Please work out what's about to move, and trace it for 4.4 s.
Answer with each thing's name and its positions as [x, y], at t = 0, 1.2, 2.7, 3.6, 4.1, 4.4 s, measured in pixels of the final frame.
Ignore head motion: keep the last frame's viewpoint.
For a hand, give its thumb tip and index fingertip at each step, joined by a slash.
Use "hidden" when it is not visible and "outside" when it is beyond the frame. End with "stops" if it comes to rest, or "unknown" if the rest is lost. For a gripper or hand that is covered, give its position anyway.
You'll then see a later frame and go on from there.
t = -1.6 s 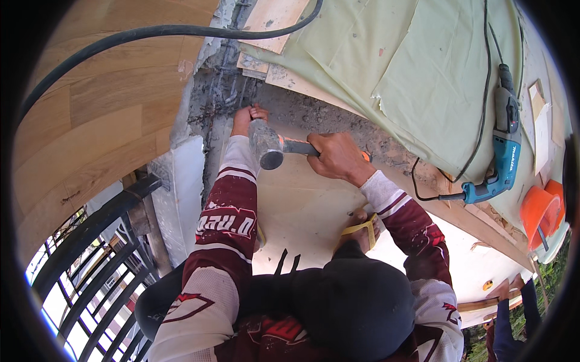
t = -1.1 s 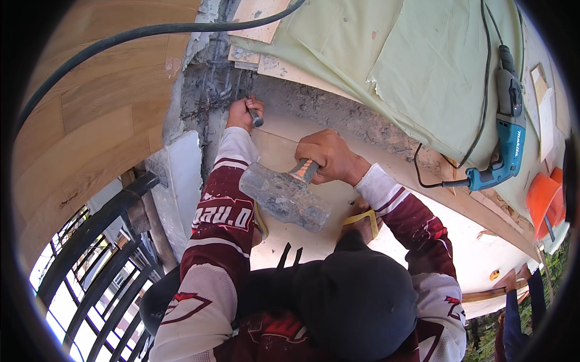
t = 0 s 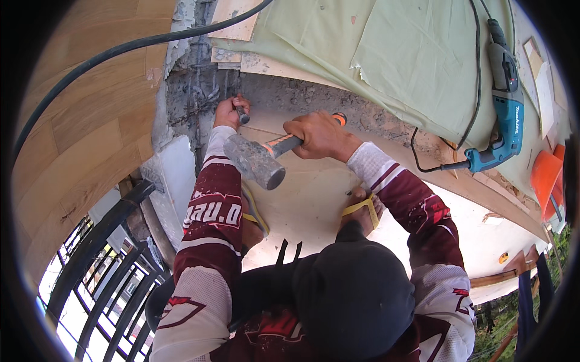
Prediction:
sledgehammer with orange and black handle: [279, 146] [334, 119] [284, 139] [337, 125] [339, 124] [346, 122]
steel chisel: [240, 109] [277, 107] [238, 111] [269, 117] [264, 105] [269, 107]
left hand: [238, 97]/[237, 94] [264, 94]/[266, 93] [235, 100]/[236, 97] [259, 105]/[260, 102] [259, 92]/[261, 90] [258, 95]/[258, 92]
right hand: [300, 142]/[299, 137] [342, 135]/[344, 132] [298, 138]/[299, 132] [347, 139]/[350, 136] [350, 139]/[354, 135] [354, 137]/[357, 134]

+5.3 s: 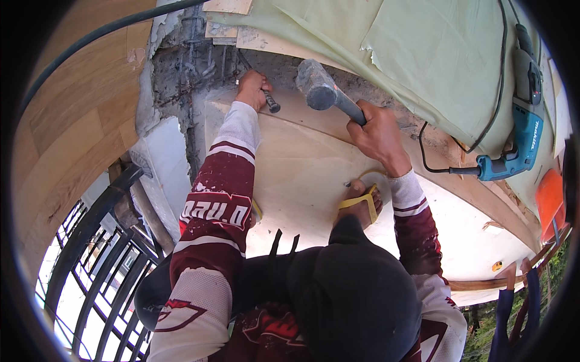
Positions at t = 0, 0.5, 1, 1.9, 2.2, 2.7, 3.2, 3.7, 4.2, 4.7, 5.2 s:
sledgehammer with orange and black handle: [343, 103] [344, 104] [341, 106] [330, 116] [333, 113] [341, 105] [344, 126] [263, 125] [293, 153] [292, 133] [280, 103]
steel chisel: [260, 86] [262, 88] [271, 76] [260, 82] [257, 81] [259, 80] [241, 73] [221, 75] [234, 78] [234, 76] [230, 72]
left hand: [258, 74]/[260, 72] [255, 72]/[256, 70] [260, 65]/[260, 62] [250, 69]/[251, 66] [250, 69]/[252, 65] [247, 68]/[251, 65] [228, 60]/[233, 56] [220, 62]/[222, 58] [228, 62]/[226, 62] stops
right hand: [356, 122]/[359, 120] [357, 122]/[360, 120] [355, 127]/[360, 123] [348, 132]/[350, 126] [350, 129]/[354, 124] [355, 125]/[358, 121] [347, 134]/[348, 128] [278, 129]/[290, 124] [289, 134]/[298, 128] [294, 121]/[298, 114] [294, 116]/[300, 109]

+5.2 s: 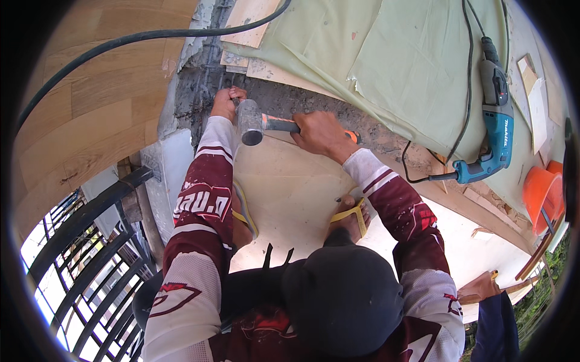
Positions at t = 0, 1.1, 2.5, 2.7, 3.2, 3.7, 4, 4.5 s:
sledgehammer with orange and black handle: [281, 126] [268, 126] [267, 167] [258, 131] [241, 162] [236, 175] [245, 146] [246, 168]
steel chisel: [236, 100] [229, 101] [225, 108] [221, 100] [218, 101] [215, 105] [206, 95] [236, 122]
left hand: [234, 88]/[231, 89] [226, 91]/[228, 93] [225, 89]/[227, 89] [225, 85]/[227, 85] [223, 86]/[227, 83] [219, 88]/[225, 87] [215, 85]/[219, 83] [231, 100]/[235, 102]
right hand: [292, 137]/[297, 132] [280, 136]/[283, 129] [269, 151]/[270, 144] [270, 138]/[275, 133] [253, 159]/[255, 151] [250, 156]/[252, 148] [263, 149]/[265, 143] [254, 174]/[260, 164]

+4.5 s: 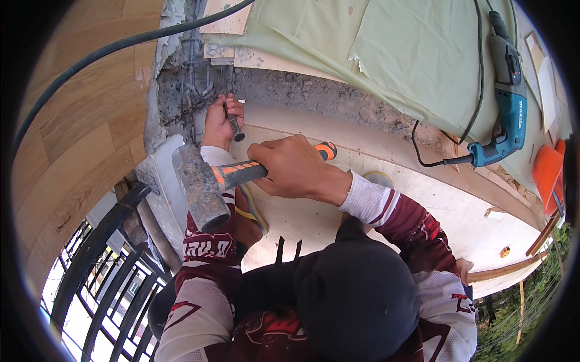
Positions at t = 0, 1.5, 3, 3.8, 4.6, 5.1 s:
sledgehammer with orange and black handle: [246, 171] [392, 131] [307, 123] [353, 130] [316, 134] [355, 130]
steel chisel: [230, 116] [252, 85] [240, 87] [257, 105] [249, 103] [267, 100]
left hand: [223, 93]/[227, 95] [237, 77]/[236, 74] [233, 82]/[230, 80] [244, 99]/[244, 95] [238, 95]/[238, 92] [254, 90]/[254, 87]
right hand: [256, 177]/[262, 164] [365, 125]/[363, 126] [291, 131]/[298, 139] [333, 139]/[336, 143] [302, 152]/[307, 153] [336, 145]/[340, 143]

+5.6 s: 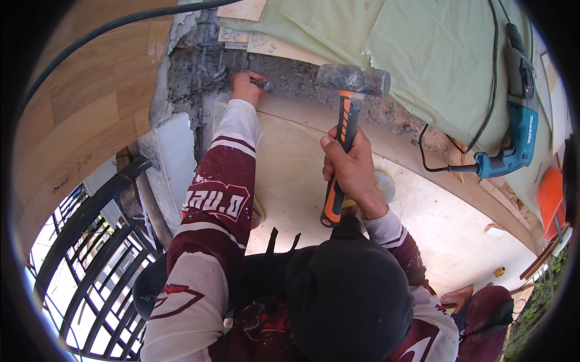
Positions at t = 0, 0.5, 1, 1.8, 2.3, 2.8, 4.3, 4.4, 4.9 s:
sledgehammer with orange and black handle: [347, 122] [281, 105] [285, 99] [443, 78] [365, 79] [314, 103] [388, 95] [288, 103] [326, 88]
steel chisel: [255, 81] [240, 71] [242, 65] [263, 54] stops
left hand: [249, 72]/[247, 69] [243, 66]/[240, 64] [244, 61]/[243, 58] [249, 57]/[251, 52] [248, 60]/[249, 56] [246, 60]/[247, 56] [247, 60]/[250, 54] [245, 58]/[247, 52] [239, 59]/[248, 53]
right hand: [323, 138]/[331, 135] [269, 119]/[277, 116] [278, 110]/[285, 114] [416, 72]/[399, 76] [332, 100]/[340, 108] [297, 123]/[306, 121] [362, 41]/[349, 58] [279, 98]/[284, 106] [297, 90]/[301, 97]

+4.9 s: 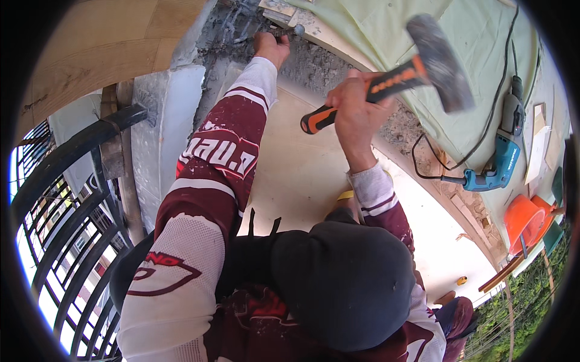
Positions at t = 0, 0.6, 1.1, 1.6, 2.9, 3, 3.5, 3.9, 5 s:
sledgehammer with orange and black handle: [390, 83] [369, 70] [528, 159] [529, 142] [411, 114] [411, 113] [420, 129] [433, 139] [433, 135]
steel chisel: [279, 35] [278, 32] [279, 34] [277, 36] [265, 57] [283, 52] [295, 65] [275, 61] [292, 66]
left hand: [257, 34]/[267, 30] [262, 34]/[268, 30] [263, 35]/[269, 30] [263, 36]/[267, 32] [261, 48]/[263, 46] [267, 46]/[272, 45] [281, 51]/[286, 52] [274, 51]/[276, 51] [280, 53]/[277, 50]
right hand: [363, 75]/[361, 83] [355, 78]/[356, 85] [511, 88]/[491, 110] [502, 95]/[494, 109] [383, 120]/[388, 125] [385, 123]/[389, 128] [397, 137]/[399, 142] [411, 145]/[414, 148] [412, 143]/[415, 147]

